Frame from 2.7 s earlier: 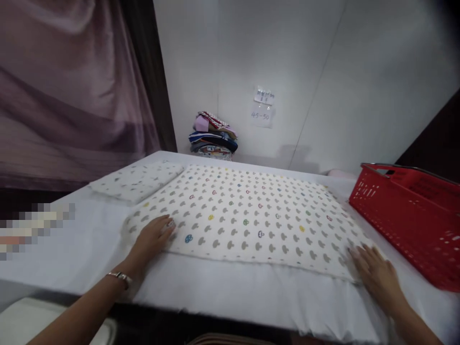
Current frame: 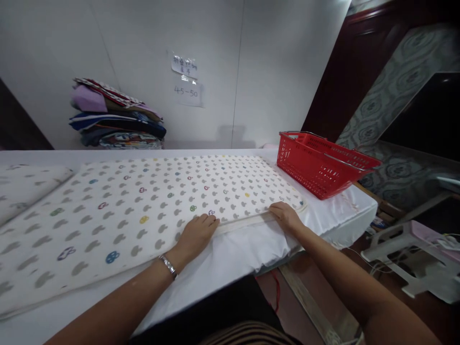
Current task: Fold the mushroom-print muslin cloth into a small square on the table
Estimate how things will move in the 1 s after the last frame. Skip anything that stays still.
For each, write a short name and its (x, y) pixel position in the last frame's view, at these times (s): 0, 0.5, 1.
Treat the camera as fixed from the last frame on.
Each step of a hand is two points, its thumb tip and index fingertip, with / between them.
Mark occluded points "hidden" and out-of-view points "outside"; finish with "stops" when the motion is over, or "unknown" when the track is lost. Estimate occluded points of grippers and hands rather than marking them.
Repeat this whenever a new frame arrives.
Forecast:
left hand: (209, 227)/(217, 227) (212, 233)/(216, 237) (211, 233)/(216, 238)
right hand: (270, 212)/(266, 213) (271, 219)/(268, 222) (273, 218)/(271, 220)

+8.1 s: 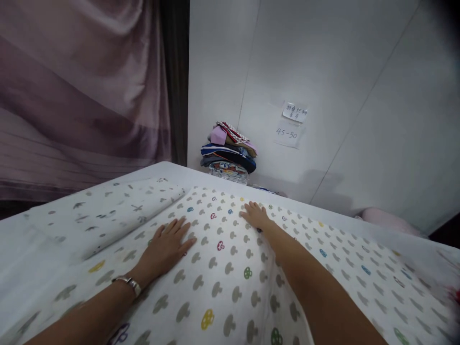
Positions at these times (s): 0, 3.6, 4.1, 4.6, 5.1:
white mushroom-print muslin cloth: (266, 264) (263, 279) (266, 283) (263, 275) (258, 271)
left hand: (192, 240)/(190, 224) outside outside outside outside
right hand: (243, 212)/(247, 205) outside outside outside outside

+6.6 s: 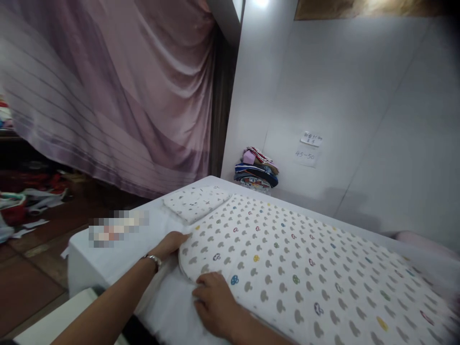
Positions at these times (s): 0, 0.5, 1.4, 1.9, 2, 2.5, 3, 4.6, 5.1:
white mushroom-print muslin cloth: (298, 259) (299, 257) (344, 276) (345, 275) (344, 275) (342, 274) (343, 274) (341, 264) (385, 300)
left hand: (194, 237)/(184, 245) (194, 237)/(185, 239) (285, 277)/(287, 271) (277, 240)/(274, 240) (279, 238)/(274, 239) (275, 237)/(273, 240) (280, 238)/(275, 239) unknown
right hand: (199, 307)/(193, 304) (208, 304)/(204, 284) (283, 264)/(278, 262) (281, 274)/(275, 264) (280, 273)/(275, 264) (280, 275)/(273, 263) (279, 275)/(272, 261) (291, 264)/(283, 252) outside

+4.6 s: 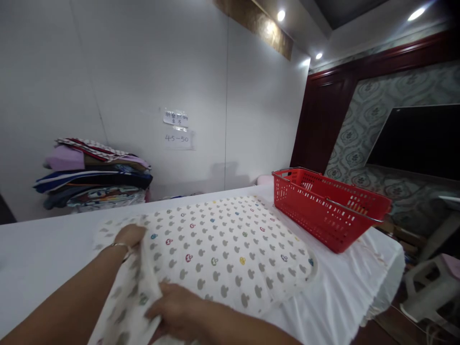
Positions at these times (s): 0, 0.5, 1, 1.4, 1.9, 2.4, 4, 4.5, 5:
white mushroom-print muslin cloth: (208, 251) (244, 249) (239, 246) (243, 249) (243, 249) (244, 252) (154, 189) (130, 277) (105, 310)
right hand: (134, 321)/(131, 304) (302, 253)/(293, 240) (308, 251)/(306, 248) (311, 257)/(315, 256) (310, 254)/(314, 255) (307, 254)/(313, 258) (227, 193)/(230, 191) (206, 308)/(213, 303) outside

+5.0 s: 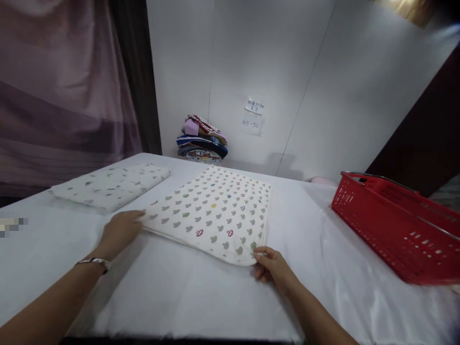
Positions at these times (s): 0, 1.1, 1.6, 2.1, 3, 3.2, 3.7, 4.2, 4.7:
left hand: (148, 222)/(152, 215) (249, 250)/(249, 255) (252, 255)/(253, 261) (253, 255)/(251, 259) (252, 251)/(251, 255) (252, 251)/(252, 254) (251, 253)/(255, 253) (249, 249)/(249, 252) (251, 254)/(252, 254)
right hand: (254, 254)/(254, 252) (263, 255)/(258, 252) (261, 256)/(254, 255) (262, 254)/(258, 251) (260, 261)/(250, 255) (259, 261)/(250, 256) (263, 257)/(252, 253) stops

